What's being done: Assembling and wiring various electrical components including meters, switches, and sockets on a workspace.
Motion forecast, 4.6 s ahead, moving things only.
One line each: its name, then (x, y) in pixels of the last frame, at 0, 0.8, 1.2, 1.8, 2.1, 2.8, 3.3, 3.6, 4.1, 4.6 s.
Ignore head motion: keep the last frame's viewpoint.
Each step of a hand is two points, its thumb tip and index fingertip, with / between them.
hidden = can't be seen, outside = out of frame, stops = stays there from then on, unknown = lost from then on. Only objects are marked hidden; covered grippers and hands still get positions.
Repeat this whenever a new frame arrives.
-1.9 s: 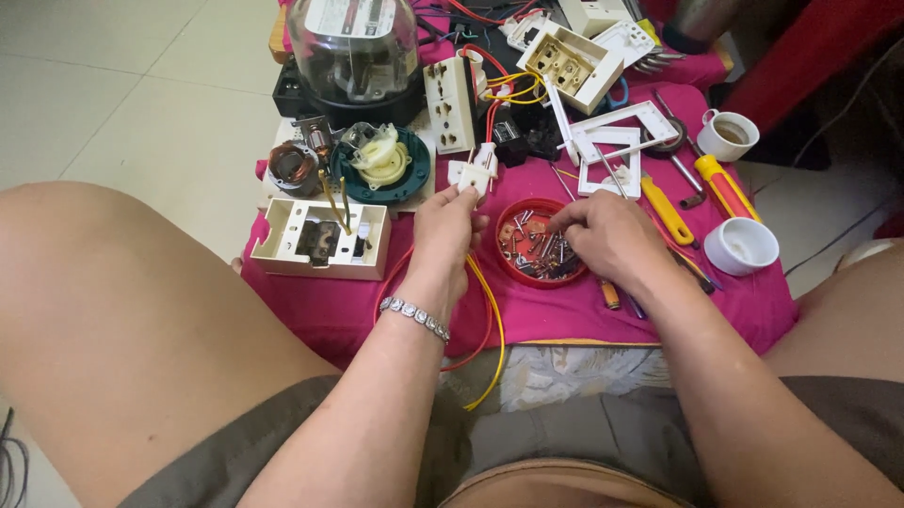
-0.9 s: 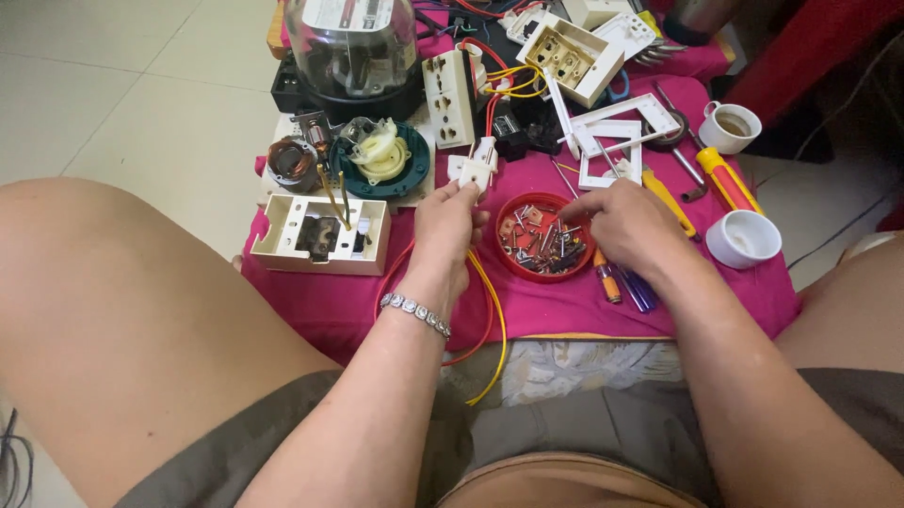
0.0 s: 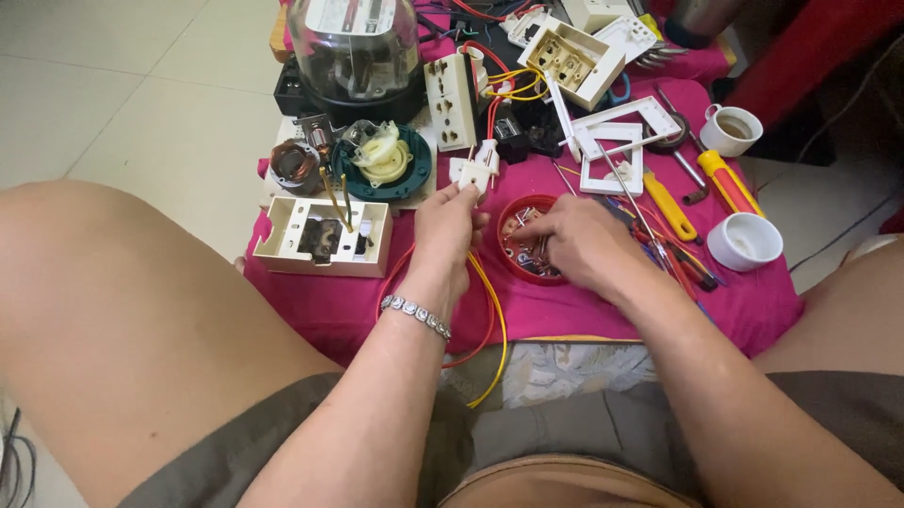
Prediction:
white plug with yellow wires: (475, 178) (474, 177) (475, 177) (476, 178) (477, 177) (476, 179) (477, 177) (480, 178) (482, 179) (508, 189)
left hand: (470, 192)/(464, 191) (469, 190)/(461, 190) (469, 190)/(463, 189) (473, 191)/(466, 189) (473, 191)/(466, 190) (472, 191)/(465, 189) (474, 192)/(467, 193) (477, 191)/(470, 192) (479, 193)/(475, 194) (512, 202)/(504, 200)
right hand: (561, 238)/(521, 240) (577, 219)/(537, 219) (574, 224)/(537, 215) (574, 220)/(538, 217) (576, 219)/(547, 215) (535, 220)/(524, 219) (528, 228)/(531, 225) (531, 226)/(533, 223) (530, 212)/(529, 207) (524, 200)/(518, 188)

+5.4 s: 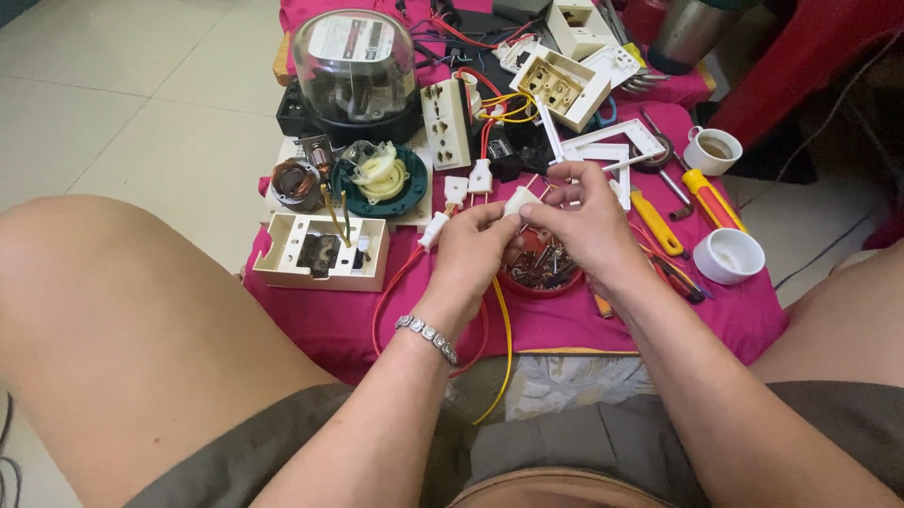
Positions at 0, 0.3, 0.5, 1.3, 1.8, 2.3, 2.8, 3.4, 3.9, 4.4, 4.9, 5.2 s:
white plug with yellow wires: (520, 205) (525, 204) (483, 193) (472, 196) (469, 197) (472, 195) (477, 196) stops
long red-handled screwdriver: (634, 244) (634, 244) (634, 244) (605, 232) (566, 270) (559, 270) (566, 279) (570, 278) (570, 277) (571, 274) (571, 277) (578, 283)
left hand: (517, 219)/(506, 214) (523, 217)/(512, 209) (478, 208)/(476, 195) (469, 207)/(459, 195) (467, 206)/(457, 194) (467, 207)/(457, 194) (473, 211)/(467, 193) (473, 211)/(468, 194) (473, 211)/(469, 192) (473, 211)/(469, 192) (475, 207)/(470, 190) (475, 205)/(473, 186)
right hand: (526, 209)/(557, 174) (541, 205)/(569, 185) (658, 208)/(661, 205) (626, 267)/(622, 249) (586, 318)/(575, 278) (585, 311)/(572, 278) (581, 290)/(569, 280) (576, 302)/(585, 289) (584, 300)/(587, 288) (591, 294)/(588, 286) (590, 287)/(581, 281) (588, 273)/(575, 279)

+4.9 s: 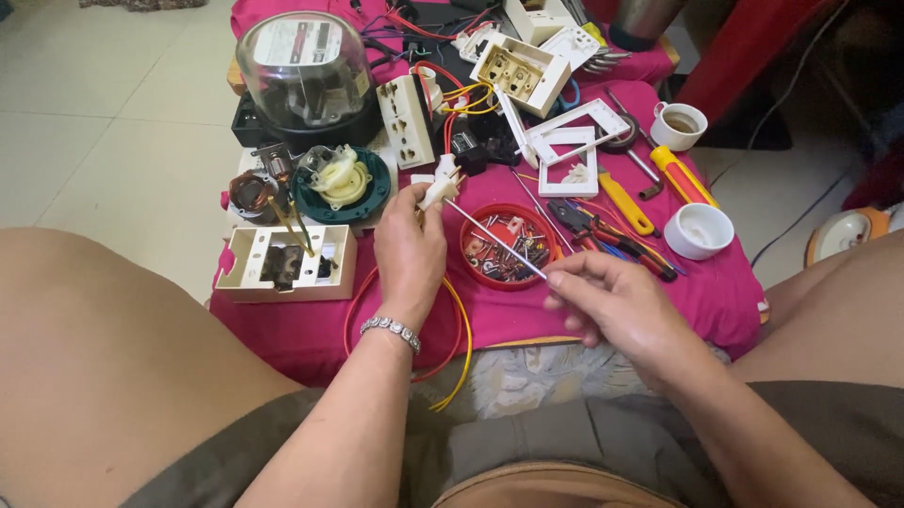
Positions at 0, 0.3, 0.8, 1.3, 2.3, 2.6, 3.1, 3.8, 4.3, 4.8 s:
white plug with yellow wires: (439, 192) (441, 189) (444, 188) (442, 186) (446, 182) (448, 179) stops
left hand: (438, 207)/(433, 190) (438, 205)/(435, 186) (437, 203)/(434, 185) (437, 206)/(432, 180) (442, 199)/(438, 176) (442, 197)/(440, 178) (440, 192)/(440, 170) stops
right hand: (556, 278)/(549, 273) (551, 265)/(541, 271) (561, 278)/(530, 270) (541, 298)/(527, 270) (541, 297)/(527, 258) (553, 285)/(521, 259) (578, 265)/(559, 274) (576, 268)/(530, 257) (574, 266)/(594, 292) (575, 270)/(596, 296)

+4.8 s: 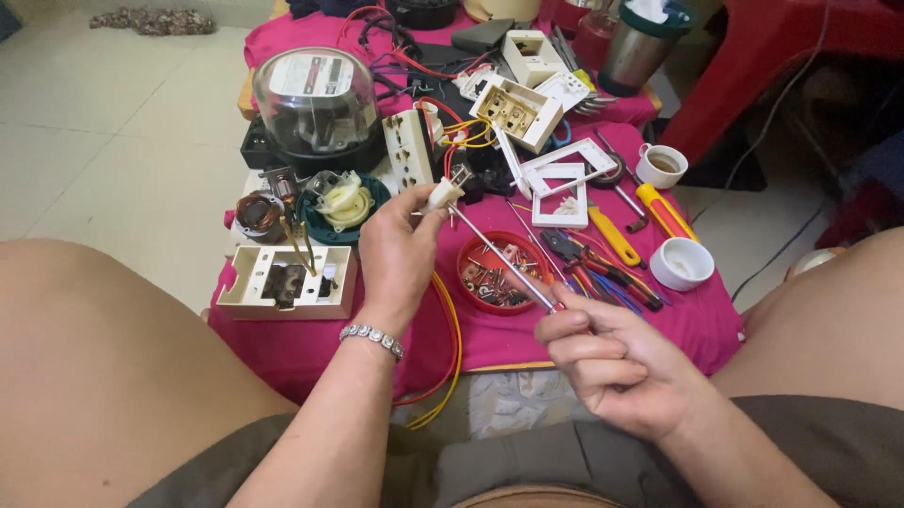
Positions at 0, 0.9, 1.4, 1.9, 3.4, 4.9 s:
white plug with yellow wires: (445, 195) (402, 188) (406, 184) (409, 178) (434, 220) (450, 126)
long red-handled screwdriver: (527, 282) (581, 197) (597, 240) stops
left hand: (439, 214)/(436, 190) (411, 195)/(394, 197) (415, 196)/(403, 191) (410, 187)/(423, 190) (472, 215)/(445, 188) (438, 212)/(421, 202)
right hand: (567, 289)/(587, 314) (581, 221)/(574, 222) (601, 257)/(603, 232) (496, 254)/(497, 245) (478, 271)/(466, 244) (480, 124)/(487, 127)

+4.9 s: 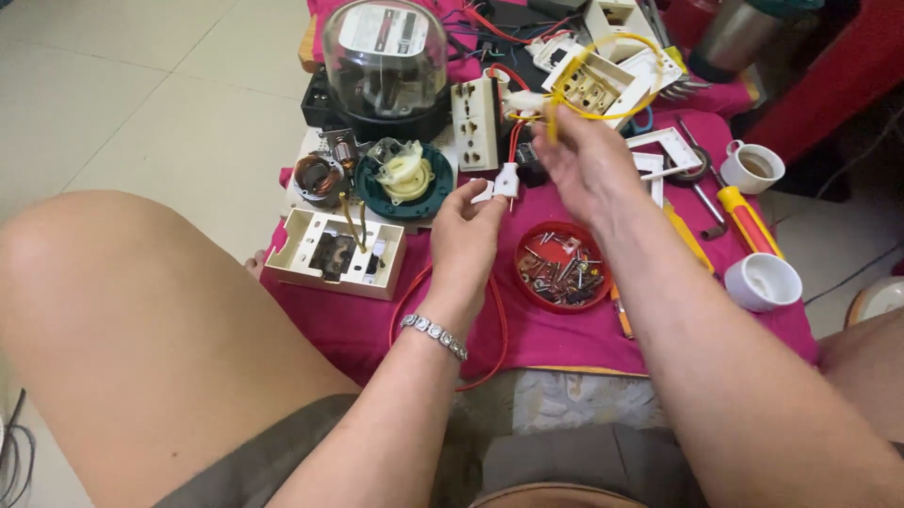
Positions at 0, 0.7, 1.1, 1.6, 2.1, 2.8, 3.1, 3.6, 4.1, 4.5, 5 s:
round red dish of screws: (562, 267) (562, 267) (569, 270) (555, 243) stops
left hand: (504, 198)/(484, 184) (509, 238)/(505, 237) (538, 265)/(517, 257) (532, 243)/(513, 238) (480, 274)/(468, 273) (465, 271)/(459, 269) (460, 266)/(465, 264) (471, 262)/(467, 259) (484, 259)/(488, 254) (478, 247)/(485, 244) (479, 253)/(476, 260)
right hand: (560, 105)/(566, 109) (674, 266)/(669, 266) (638, 299)/(635, 297) (611, 302)/(607, 280) (601, 297)/(601, 285) stops

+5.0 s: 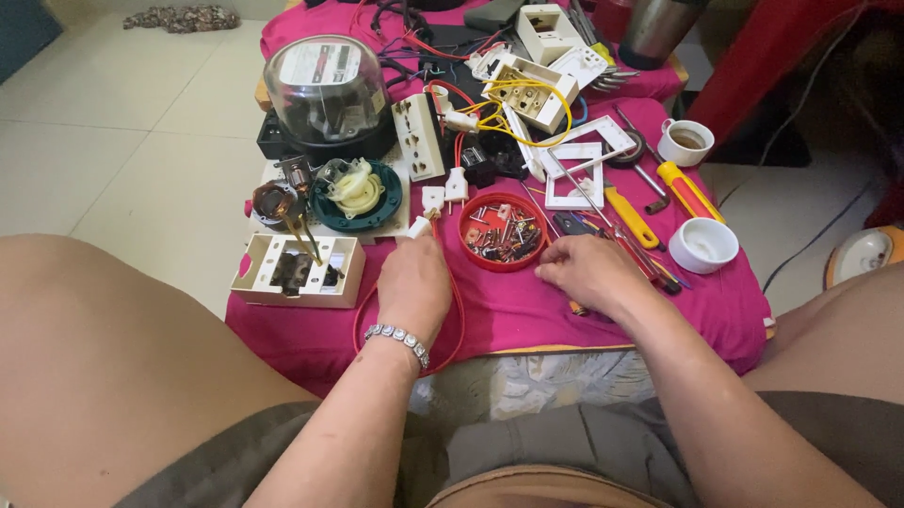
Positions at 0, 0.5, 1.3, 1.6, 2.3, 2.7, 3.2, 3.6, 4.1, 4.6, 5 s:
round green base with cream plastic mechanism: (355, 195) (355, 195) (355, 195) (355, 195) (355, 195) (355, 195) (355, 195) (355, 195) (355, 195) (355, 195) (354, 176)
left hand: (428, 253)/(428, 260) (431, 258)/(429, 266) (498, 276)/(489, 268) (535, 285)/(534, 274) (527, 269)/(531, 271) (526, 344)/(526, 337) (534, 349)/(530, 339) (388, 194)/(397, 218) (362, 207)/(378, 217) (363, 208)/(376, 219) (378, 206)/(379, 207)
right hand: (543, 275)/(543, 266) (541, 275)/(543, 265) (558, 263)/(561, 254) (568, 280)/(576, 271) (593, 278)/(593, 276) (580, 341)/(585, 337) (581, 358)/(595, 356) (554, 320)/(556, 317) (547, 319)/(546, 316) (546, 313)/(547, 312) (546, 310)/(546, 309)

